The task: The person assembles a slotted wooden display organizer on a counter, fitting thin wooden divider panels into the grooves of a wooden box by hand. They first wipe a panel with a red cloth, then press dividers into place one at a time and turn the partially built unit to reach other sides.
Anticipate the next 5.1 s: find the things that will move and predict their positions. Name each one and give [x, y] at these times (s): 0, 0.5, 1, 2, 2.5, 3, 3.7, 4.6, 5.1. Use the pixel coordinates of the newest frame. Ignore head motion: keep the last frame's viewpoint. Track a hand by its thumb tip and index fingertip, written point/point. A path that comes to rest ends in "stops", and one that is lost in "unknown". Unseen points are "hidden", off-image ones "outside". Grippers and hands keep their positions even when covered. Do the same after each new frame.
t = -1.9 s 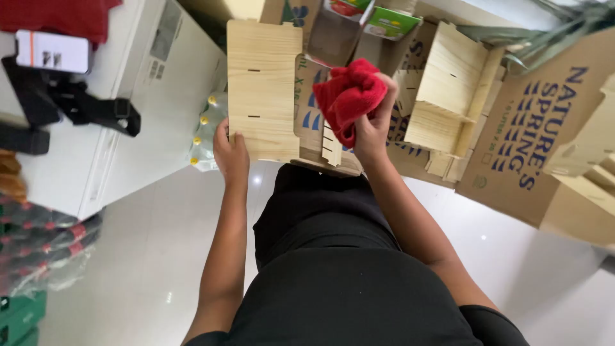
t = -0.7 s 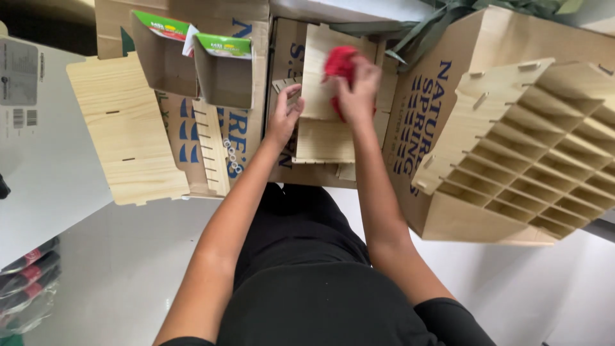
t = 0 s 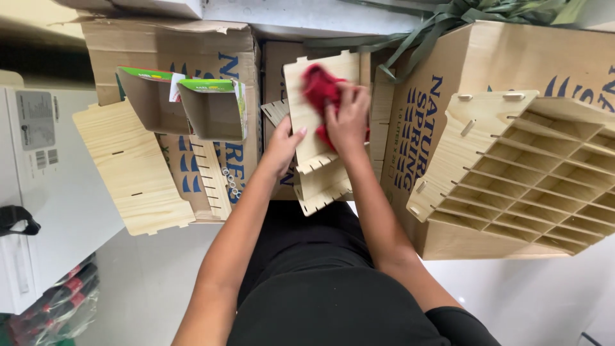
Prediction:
red cloth: [322, 94] [340, 99] [277, 133] [306, 153] [285, 169] [369, 187] [323, 208] [340, 230] [332, 250]
partly built wooden organizer: [325, 125] [320, 131] [327, 152] [316, 203] [297, 171] [290, 149] [304, 145] [266, 166] [276, 181]
left hand: [306, 129]/[306, 113] [307, 159]/[296, 129] [301, 181]/[292, 152] [294, 216]/[295, 195] [283, 188]/[273, 166] [278, 177]/[271, 155] [290, 182]/[279, 160] [277, 193]/[274, 185] [282, 214]/[233, 217]
right hand: [326, 103]/[335, 88] [334, 113]/[343, 97] [291, 157]/[290, 132] [342, 131]/[338, 141] [306, 174]/[319, 157] [389, 188]/[406, 169] [327, 190]/[335, 172] [333, 224]/[336, 214] [331, 247]/[332, 243]

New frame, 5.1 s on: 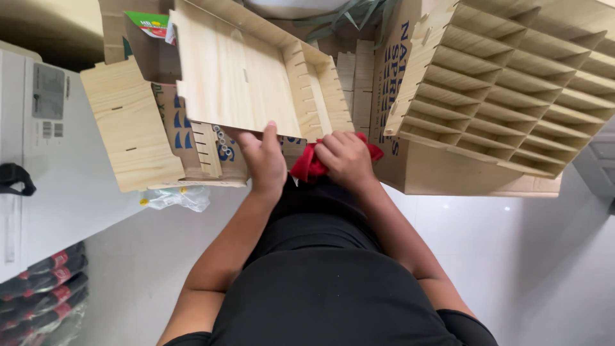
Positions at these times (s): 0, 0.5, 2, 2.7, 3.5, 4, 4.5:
red cloth: [322, 160] [303, 105] [260, 75] [307, 112] [325, 108] [326, 109] [252, 112]
partly built wooden organizer: [264, 79] [214, 96] [249, 93] [256, 70] [299, 86] stops
left hand: [271, 124]/[221, 113] [205, 134]/[182, 118] [233, 111]/[221, 87] [231, 82]/[211, 50] [268, 77]/[260, 65] [272, 88]/[258, 76] [222, 119]/[226, 118]
right hand: [321, 158]/[322, 150] [309, 111]/[319, 86] [261, 93]/[256, 64] [325, 109]/[311, 90] [326, 123]/[337, 99] [327, 115]/[340, 96] [263, 95]/[269, 78]

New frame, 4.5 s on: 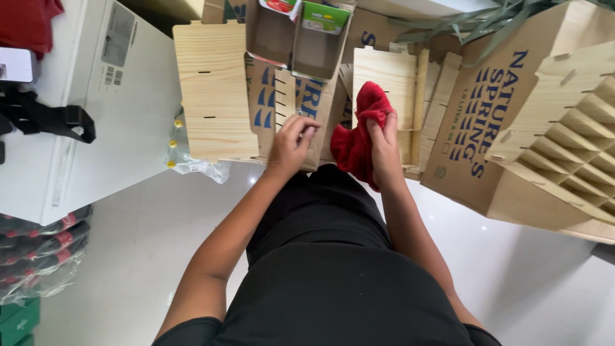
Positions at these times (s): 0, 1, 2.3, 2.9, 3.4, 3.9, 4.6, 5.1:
red cloth: [360, 135] [322, 101] [406, 108] stops
partly built wooden organizer: [389, 101] [389, 101] [389, 101] [372, 115] [376, 120] [376, 114] stops
slotted wooden divider strip: [285, 104] [285, 104] [271, 122] [358, 113] [423, 74] [384, 92] stops
left hand: [314, 128]/[317, 127] [251, 118]/[252, 114] [281, 118]/[256, 100] [358, 111]/[360, 90] [411, 82]/[420, 72] [380, 91]/[394, 89] [386, 92]/[398, 90] [387, 91]/[395, 90]
right hand: [372, 118]/[377, 100] [325, 128]/[329, 103] [398, 139]/[401, 126] [409, 120]/[413, 115] [412, 119]/[417, 112] [410, 115]/[415, 111] stops

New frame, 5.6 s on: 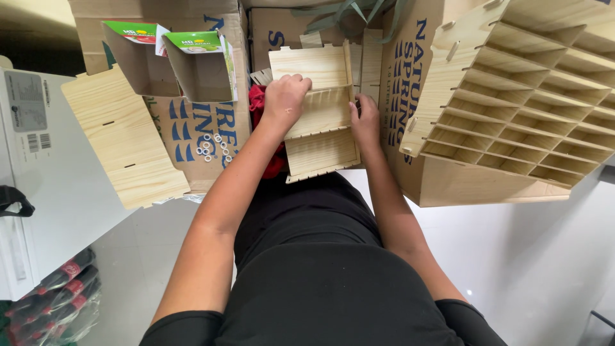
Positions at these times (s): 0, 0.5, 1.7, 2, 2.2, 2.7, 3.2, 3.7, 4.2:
slotted wooden divider strip: [313, 92] [314, 89] [313, 85] [308, 84] [307, 84] [309, 86] [308, 83] [303, 89] [344, 59]
left hand: [298, 92]/[304, 90] [299, 89]/[308, 85] [292, 85]/[294, 83] [292, 82]/[298, 84] [291, 81]/[298, 83] [291, 87]/[295, 85] [298, 83]/[305, 80] [313, 85]/[318, 82] [325, 70]/[322, 61]
right hand: [352, 102]/[356, 96] [354, 101]/[356, 97] [362, 91]/[370, 80] [350, 94]/[353, 86] [350, 93]/[352, 84] [349, 93]/[352, 84] [347, 93]/[348, 85] stops

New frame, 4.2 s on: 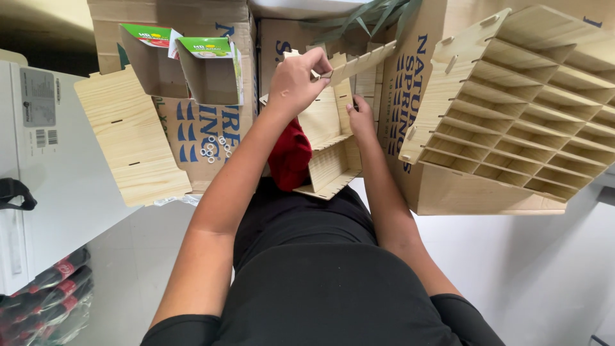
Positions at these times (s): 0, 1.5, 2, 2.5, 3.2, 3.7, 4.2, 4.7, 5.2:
partly built wooden organizer: [327, 123] [324, 128] [324, 127] [320, 124] [311, 123] [309, 123] [310, 122] [310, 120] [314, 119]
slotted wooden divider strip: [348, 67] [327, 94] [324, 83] [301, 41] [306, 91] [305, 96] [290, 90] [303, 79] [309, 95]
left hand: [329, 78]/[326, 69] [320, 102]/[322, 88] [321, 83]/[319, 84] [298, 54]/[293, 39] [297, 91]/[301, 91] [291, 92]/[298, 92] [284, 100]/[284, 81] [302, 92]/[305, 93] [304, 94]/[305, 94]

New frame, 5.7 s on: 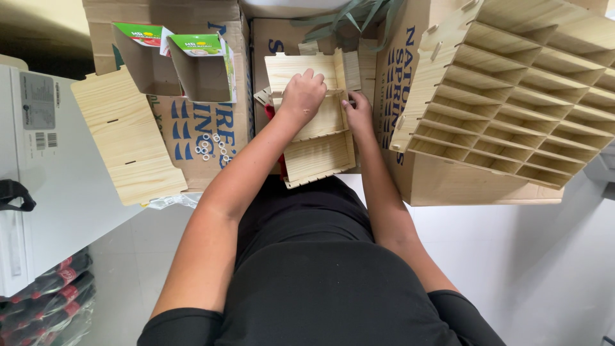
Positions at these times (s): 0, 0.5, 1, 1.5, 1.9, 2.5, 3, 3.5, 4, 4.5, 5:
partly built wooden organizer: [313, 118] [315, 119] [312, 118] [313, 121] [313, 121] [310, 122] [335, 140] [334, 155] [323, 137] [312, 128] [311, 127]
slotted wooden divider strip: [309, 94] [311, 96] [308, 97] [310, 99] [308, 101] [307, 103] [338, 120] [336, 136] [321, 120] [304, 120] [303, 120]
slotted wooden divider strip: hidden hidden hidden hidden hidden hidden [268, 88] [302, 69] [299, 32] [279, 62] [279, 64]
left hand: [311, 95]/[317, 95] [315, 97]/[316, 97] [290, 95]/[299, 92] [295, 112]/[291, 93] [260, 145]/[259, 138] [279, 136]/[279, 128] [275, 121]/[274, 113] [287, 91]/[276, 67] [280, 47]/[272, 37] [262, 77]/[267, 62] [261, 80]/[268, 65]
right hand: [342, 101]/[345, 92] [343, 102]/[345, 91] [343, 103]/[346, 91] [346, 106]/[348, 86] [342, 112]/[352, 92] [346, 120]/[349, 107] [361, 140]/[366, 132] [362, 155]/[364, 148] [363, 132]/[367, 119] [355, 116]/[349, 99] [354, 114]/[347, 98]

